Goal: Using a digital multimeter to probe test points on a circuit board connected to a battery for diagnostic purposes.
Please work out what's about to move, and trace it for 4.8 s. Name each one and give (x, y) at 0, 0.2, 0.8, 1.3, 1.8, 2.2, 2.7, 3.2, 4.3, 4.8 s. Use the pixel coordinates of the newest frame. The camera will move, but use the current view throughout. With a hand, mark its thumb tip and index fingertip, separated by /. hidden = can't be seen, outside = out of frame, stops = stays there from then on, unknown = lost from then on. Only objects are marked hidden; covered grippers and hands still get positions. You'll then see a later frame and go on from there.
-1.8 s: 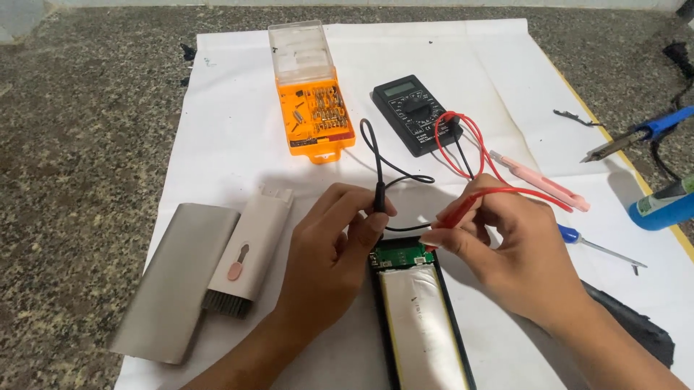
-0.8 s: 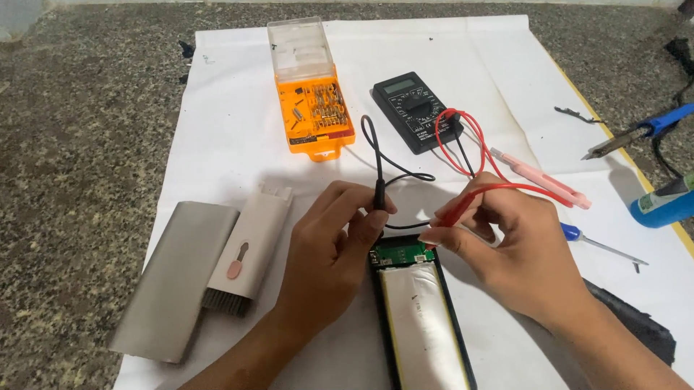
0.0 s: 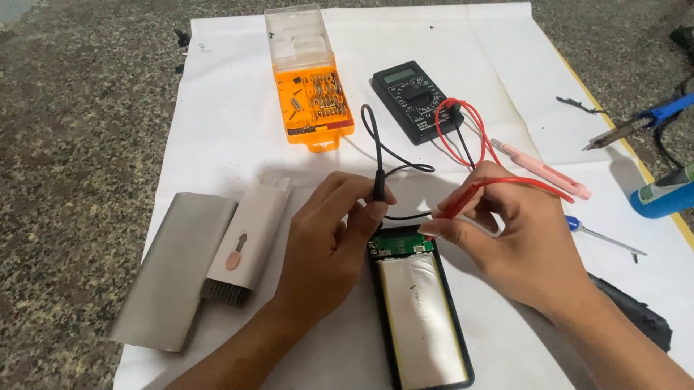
right hand: (426, 222)/(450, 231) (428, 224)/(444, 229) (431, 220)/(445, 226) (428, 220)/(444, 225) (425, 221)/(449, 227) (425, 223)/(455, 230) (426, 224)/(454, 228) (427, 216)/(448, 226) (451, 217)/(436, 228) (433, 226)/(439, 239)

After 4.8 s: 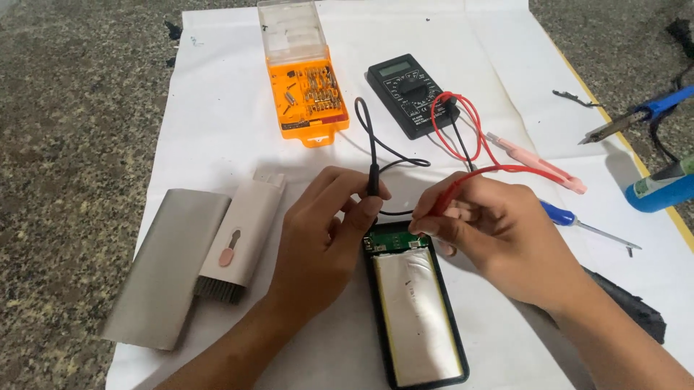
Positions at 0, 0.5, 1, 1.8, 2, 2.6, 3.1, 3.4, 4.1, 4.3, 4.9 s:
red multimeter probe: (438, 207) (442, 209) (443, 211) (442, 213) (441, 217) (441, 217) (442, 222) (439, 214) (446, 207) (443, 212) (448, 219)
right hand: (427, 221)/(433, 234) (440, 202)/(427, 217) (432, 215)/(426, 217) (423, 220)/(420, 218) (422, 225)/(439, 233) (418, 228)/(450, 232) (412, 233)/(443, 231) (422, 224)/(415, 227) (426, 219)/(445, 239) (453, 204)/(430, 209) (429, 221)/(437, 219)

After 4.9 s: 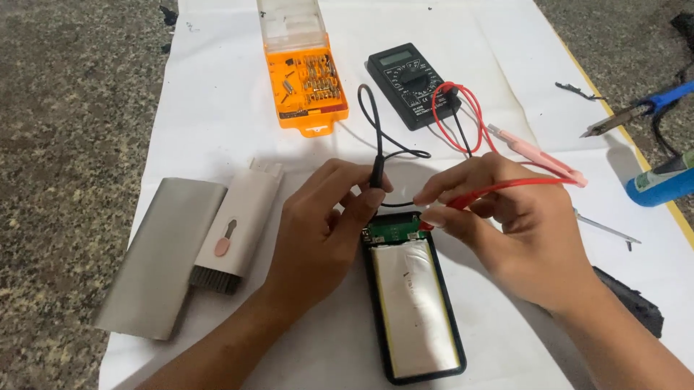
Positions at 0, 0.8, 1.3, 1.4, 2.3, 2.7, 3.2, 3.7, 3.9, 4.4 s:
right hand: (429, 211)/(437, 208) (424, 214)/(423, 212) (421, 218)/(420, 213) (420, 218)/(434, 224) (420, 216)/(427, 226) (421, 217)/(415, 214) (420, 217)/(416, 216) (417, 220)/(425, 232) (417, 221)/(433, 224) (418, 219)/(433, 232)

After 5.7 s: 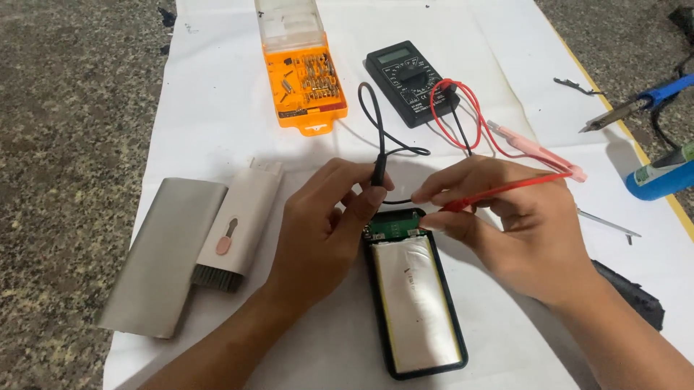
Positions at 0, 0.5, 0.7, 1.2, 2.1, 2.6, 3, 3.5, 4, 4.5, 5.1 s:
right hand: (429, 214)/(438, 210) (425, 217)/(430, 215) (422, 218)/(428, 214) (421, 219)/(434, 218) (420, 221)/(436, 220) (422, 220)/(441, 223) (424, 217)/(437, 221) (420, 221)/(429, 218) (422, 220)/(446, 222) (419, 219)/(441, 223) (420, 220)/(441, 224)

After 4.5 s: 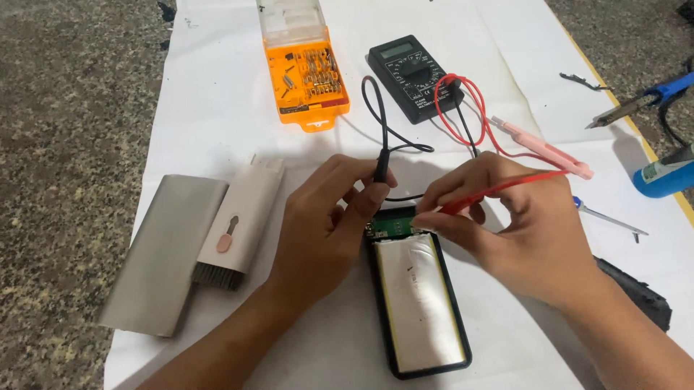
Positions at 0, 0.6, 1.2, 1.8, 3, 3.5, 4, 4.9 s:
red multimeter probe: (453, 207) (452, 208) (455, 207) (453, 205) (452, 201) (457, 182) (456, 184) (455, 187)
right hand: (423, 217)/(446, 221) (424, 218)/(445, 222) (423, 218)/(450, 218) (420, 216)/(445, 221) (425, 213)/(435, 215) (473, 163)/(465, 183) (463, 163)/(450, 187) (452, 177)/(452, 192)

